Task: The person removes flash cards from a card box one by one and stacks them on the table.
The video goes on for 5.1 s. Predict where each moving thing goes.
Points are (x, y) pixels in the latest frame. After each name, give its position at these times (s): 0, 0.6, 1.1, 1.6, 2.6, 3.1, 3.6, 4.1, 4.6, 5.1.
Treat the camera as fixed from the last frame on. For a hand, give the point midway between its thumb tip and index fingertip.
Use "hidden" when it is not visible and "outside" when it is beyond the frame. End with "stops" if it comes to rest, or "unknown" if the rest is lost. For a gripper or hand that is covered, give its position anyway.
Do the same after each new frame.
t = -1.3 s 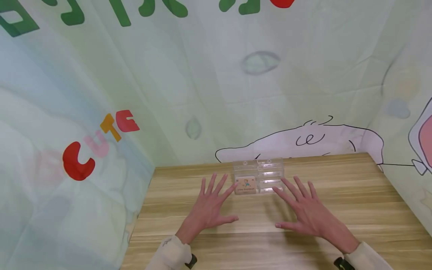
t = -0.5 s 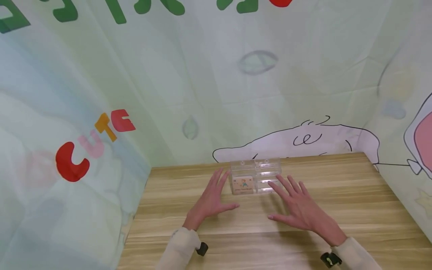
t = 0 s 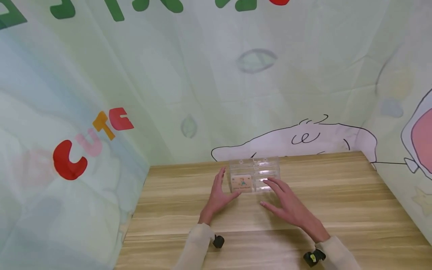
peach 'play football' flash card: (241, 182) (241, 182) (241, 182) (241, 182) (240, 182) (240, 183) (249, 176) (262, 179) (269, 195) (272, 207)
right hand: (253, 190) (253, 188) (248, 180) (243, 178) (241, 181) (241, 179) (250, 169) (264, 171) (269, 183) (270, 194)

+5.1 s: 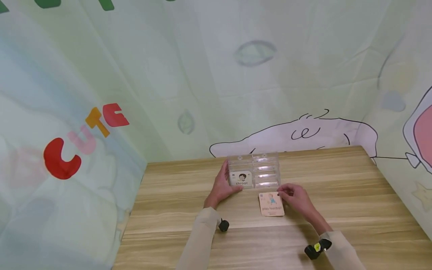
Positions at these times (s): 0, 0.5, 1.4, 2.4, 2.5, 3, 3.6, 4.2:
right hand: (270, 191) (271, 194) (270, 194) (254, 177) (252, 177) (244, 174) (240, 176) (239, 175)

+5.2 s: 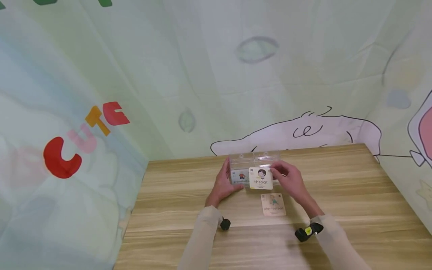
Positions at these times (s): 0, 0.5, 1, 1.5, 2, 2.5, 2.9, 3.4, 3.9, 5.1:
cream 'throat' flash card: (261, 178) (270, 193) (272, 202) stops
right hand: (261, 168) (269, 181) (272, 189) (273, 192) (272, 192) (273, 193) (273, 189) (266, 175) (251, 174) (242, 175)

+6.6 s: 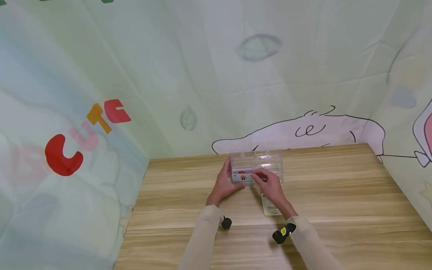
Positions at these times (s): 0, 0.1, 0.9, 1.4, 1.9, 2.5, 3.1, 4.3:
light blue 'grandfather' flash card: (242, 178) (242, 178) (251, 173) (263, 178) (271, 188) (274, 200) (275, 203) (272, 206)
right hand: (243, 174) (243, 174) (253, 166) (264, 168) (272, 177) (273, 187) (274, 191) (275, 191)

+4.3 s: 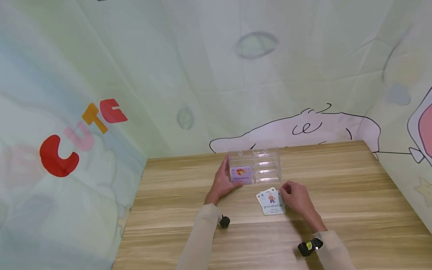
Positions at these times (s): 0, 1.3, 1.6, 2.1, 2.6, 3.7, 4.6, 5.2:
purple 'slippers' flash card: (241, 175) (241, 175) (241, 175) (239, 175) (240, 175) (239, 176) (245, 173) (258, 174)
right hand: (272, 189) (245, 170) (242, 170) (241, 171) (240, 171) (240, 172) (246, 166) (259, 165)

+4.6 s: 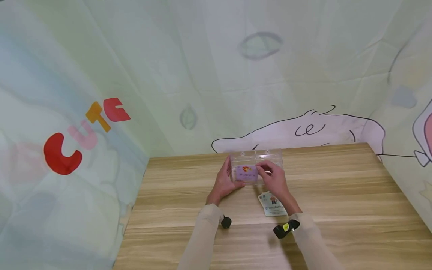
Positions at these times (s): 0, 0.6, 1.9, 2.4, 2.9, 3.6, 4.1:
purple 'slippers' flash card: (247, 173) (261, 175) (274, 201) stops
right hand: (248, 166) (262, 165) (273, 189) (274, 191) (275, 189) (263, 175) (247, 172)

